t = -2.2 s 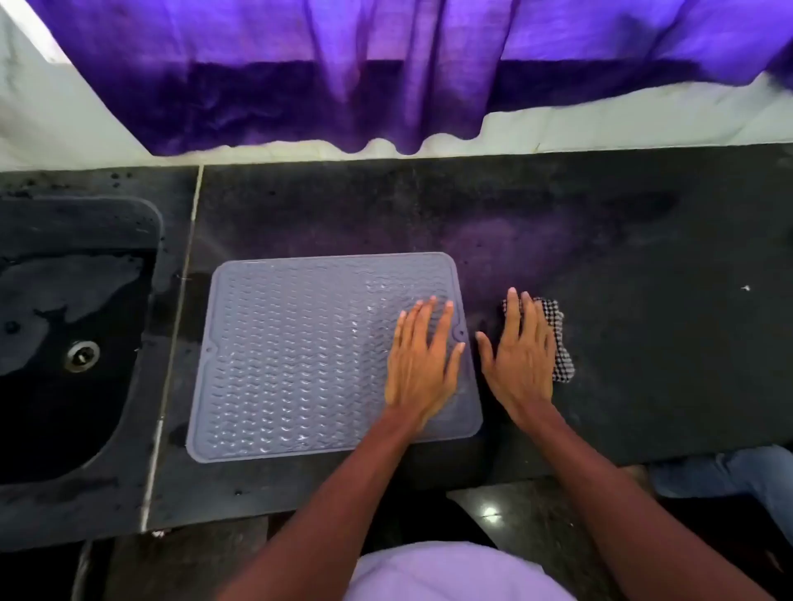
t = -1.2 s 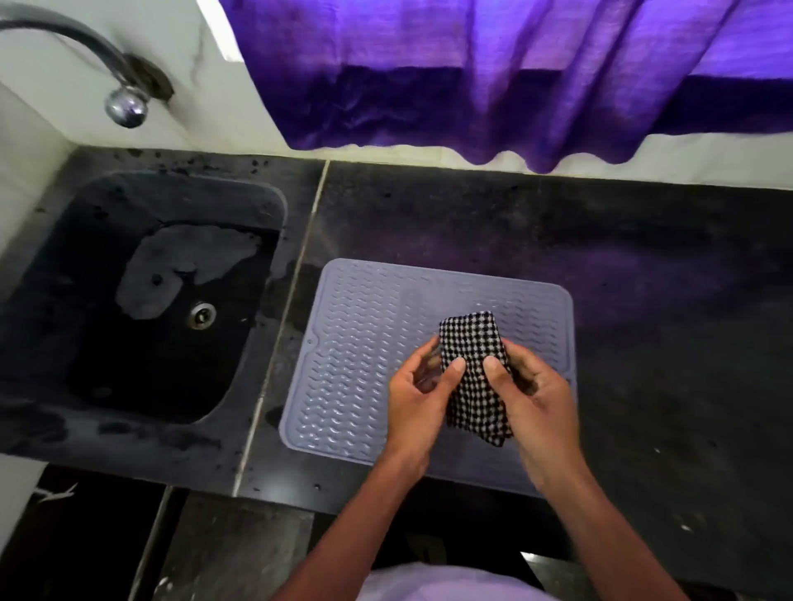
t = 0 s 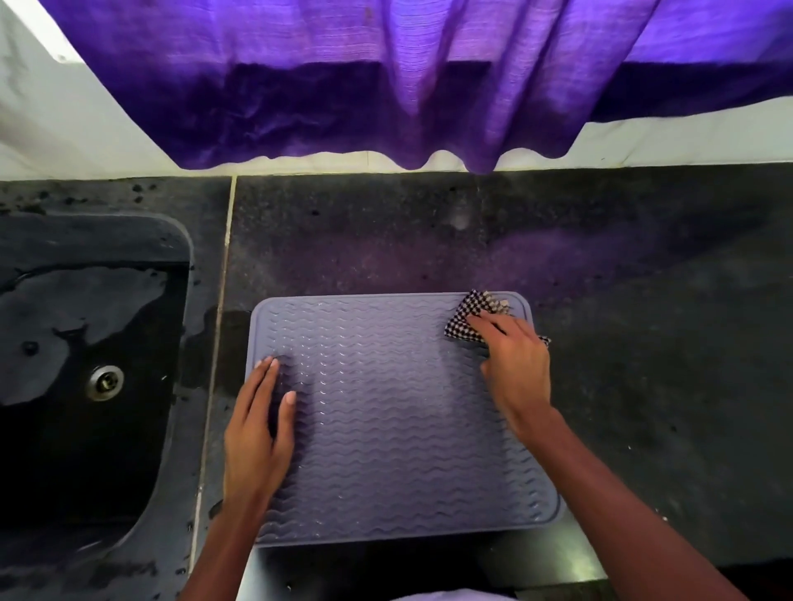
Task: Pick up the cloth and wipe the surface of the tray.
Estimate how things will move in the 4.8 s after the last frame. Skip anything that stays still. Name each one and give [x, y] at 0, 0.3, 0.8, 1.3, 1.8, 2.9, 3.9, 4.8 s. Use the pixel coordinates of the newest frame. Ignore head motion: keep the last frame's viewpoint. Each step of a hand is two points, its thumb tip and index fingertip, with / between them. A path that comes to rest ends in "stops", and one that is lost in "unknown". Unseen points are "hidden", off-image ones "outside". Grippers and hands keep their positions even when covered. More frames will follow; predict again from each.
black-and-white checkered cloth: [481, 318] [438, 332] [478, 313] [430, 317] [429, 331] [428, 290] [343, 301] [273, 335]
left hand: [290, 396]/[273, 366] [293, 399]/[274, 364] [286, 401]/[275, 366] [292, 400]/[276, 366] [285, 400]/[272, 361] [285, 403]/[271, 361] [277, 401]/[261, 355] [256, 398]/[227, 353]
right hand: [493, 378]/[476, 325] [463, 371]/[440, 323] [483, 363]/[477, 313] [440, 358]/[431, 308] [417, 368]/[416, 331] [434, 300]/[438, 269] [386, 313]/[361, 285] [306, 353]/[277, 321]

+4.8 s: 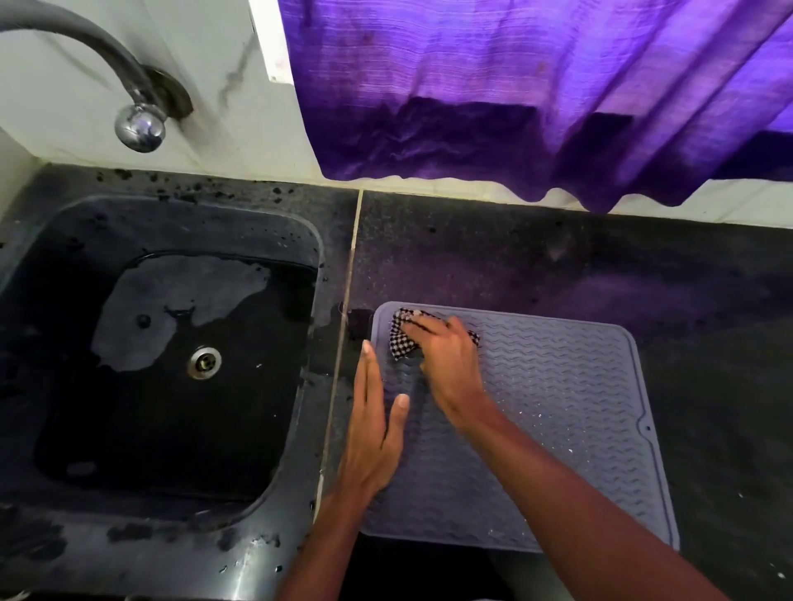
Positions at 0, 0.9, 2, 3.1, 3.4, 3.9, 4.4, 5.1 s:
black-and-white checkered cloth: [415, 333] [473, 328] [396, 317] [335, 338] [485, 325] [484, 371] [471, 392] [453, 439]
left hand: [404, 388]/[368, 345] [367, 382]/[348, 345] [328, 385]/[318, 348] [319, 399]/[315, 364] [359, 410]/[354, 378] [354, 416]/[347, 385] [360, 415]/[357, 382] [349, 420]/[345, 385]
right hand: [429, 356]/[406, 323] [472, 357]/[473, 322] [393, 344]/[395, 313] [346, 343]/[343, 316] [491, 325]/[489, 296] [480, 400]/[487, 369] [488, 373]/[482, 348] [440, 459]/[451, 424]

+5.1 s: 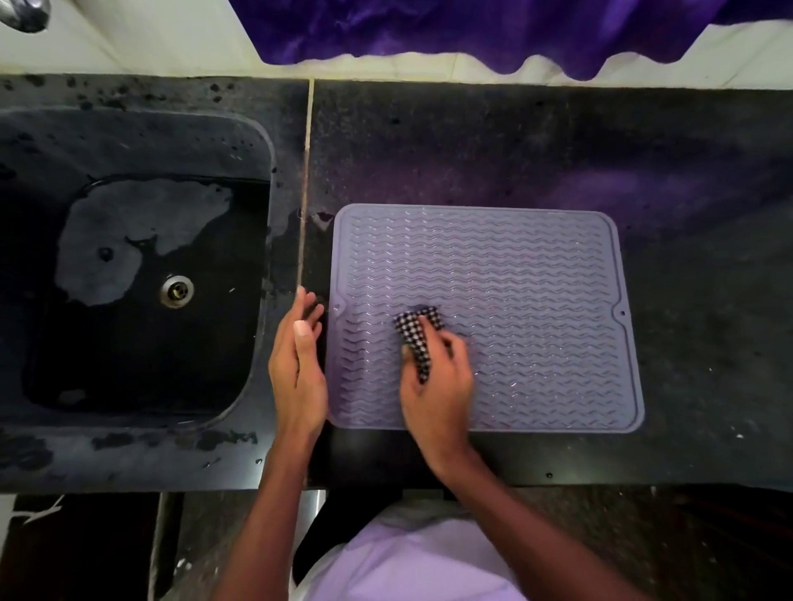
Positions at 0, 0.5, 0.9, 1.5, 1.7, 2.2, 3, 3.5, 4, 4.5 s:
black-and-white checkered cloth: [420, 335] [387, 326] [491, 355] [281, 349] [435, 333] [349, 362] [488, 346] [273, 361] [592, 336] [321, 338]
left hand: [302, 316]/[301, 286] [245, 326]/[249, 292] [243, 335]/[249, 299] [159, 357]/[168, 316] [210, 347]/[219, 311] [247, 351]/[252, 317] [270, 347]/[272, 319] [209, 372]/[211, 342] [290, 359]/[293, 334] [268, 361]/[269, 334]
right hand: [407, 354]/[418, 321] [364, 318]/[374, 293] [479, 370]/[494, 345] [261, 343]/[271, 316] [408, 331]/[421, 305] [339, 381]/[349, 344] [476, 364]/[493, 339] [258, 360]/[268, 331] [576, 340]/[592, 320] [314, 349]/[318, 324]

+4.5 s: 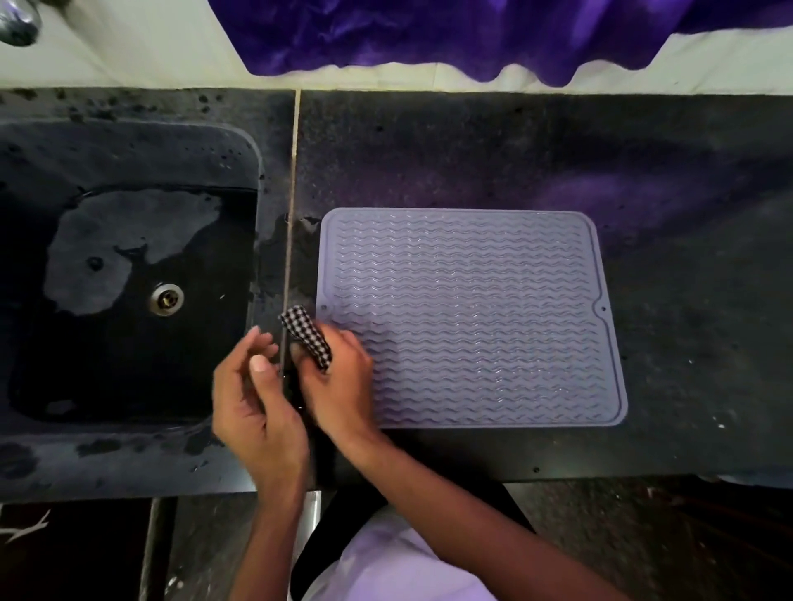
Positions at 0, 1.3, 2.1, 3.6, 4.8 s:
black-and-white checkered cloth: [307, 338] [289, 251] [298, 296] [484, 344] [532, 353]
left hand: [253, 359]/[254, 333] [239, 338]/[244, 316] [213, 335]/[222, 312] [259, 351]/[271, 324] [295, 365]/[287, 330]
right hand: [300, 349]/[304, 324] [288, 247]/[287, 227] [291, 304]/[296, 279] [473, 339]/[481, 323] [519, 373]/[537, 350]

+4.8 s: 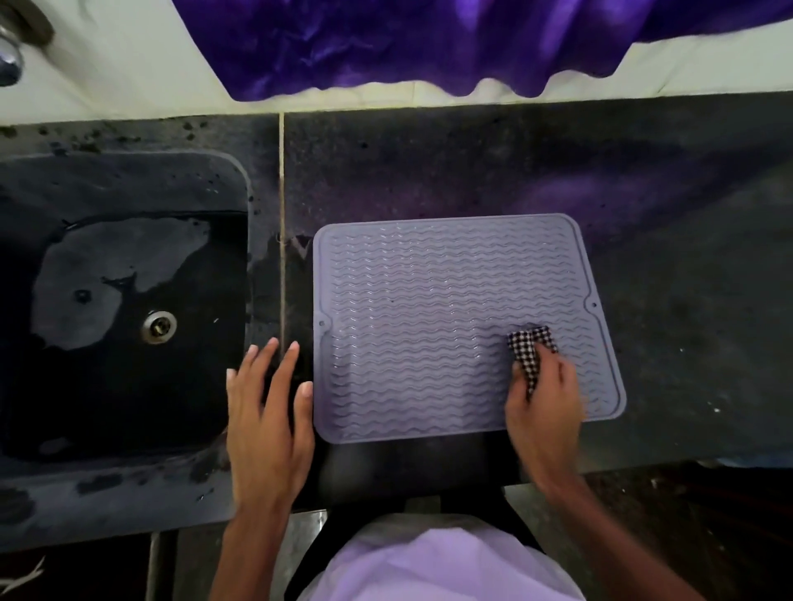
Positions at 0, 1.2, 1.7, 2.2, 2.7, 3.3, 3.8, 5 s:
black-and-white checkered cloth: [530, 353] [443, 350] [438, 336] [419, 282] [446, 240] [320, 252] [452, 223] [339, 221]
left hand: [299, 383]/[288, 348] [300, 385]/[289, 351] [293, 363]/[285, 331] [285, 359]/[278, 326] [251, 343]/[240, 309] [247, 342]/[237, 311] [263, 339]/[255, 308] [222, 378]/[213, 341]
right hand: [520, 373]/[535, 350] [436, 367]/[444, 349] [431, 320]/[429, 314] [405, 303]/[422, 276] [449, 221]/[444, 214] [311, 269]/[320, 251] [446, 226]/[452, 211] [344, 201]/[352, 169]

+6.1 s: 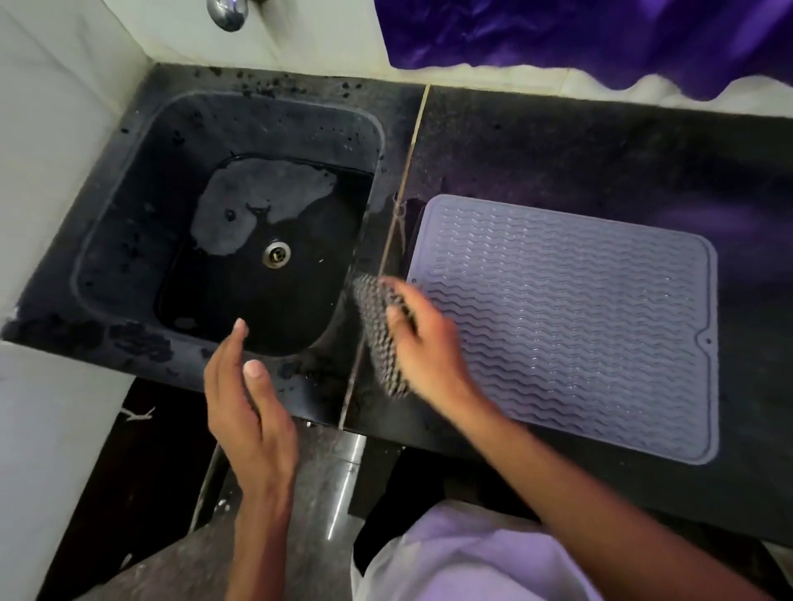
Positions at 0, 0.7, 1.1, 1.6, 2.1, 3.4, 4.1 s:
black-and-white checkered cloth: [380, 332] [384, 371] [625, 358] [434, 333] [513, 331] [693, 287] [424, 226]
left hand: [245, 362]/[240, 327] [304, 350]/[294, 317] [326, 327]/[322, 296] [376, 333]/[369, 303] [361, 317]/[358, 287] [420, 307]/[415, 296] [393, 287]/[384, 276]
right hand: [391, 305]/[383, 274] [370, 368]/[375, 328] [605, 361]/[641, 332] [423, 351]/[452, 319] [488, 335]/[531, 299] [682, 286]/[705, 280] [420, 212]/[421, 206]

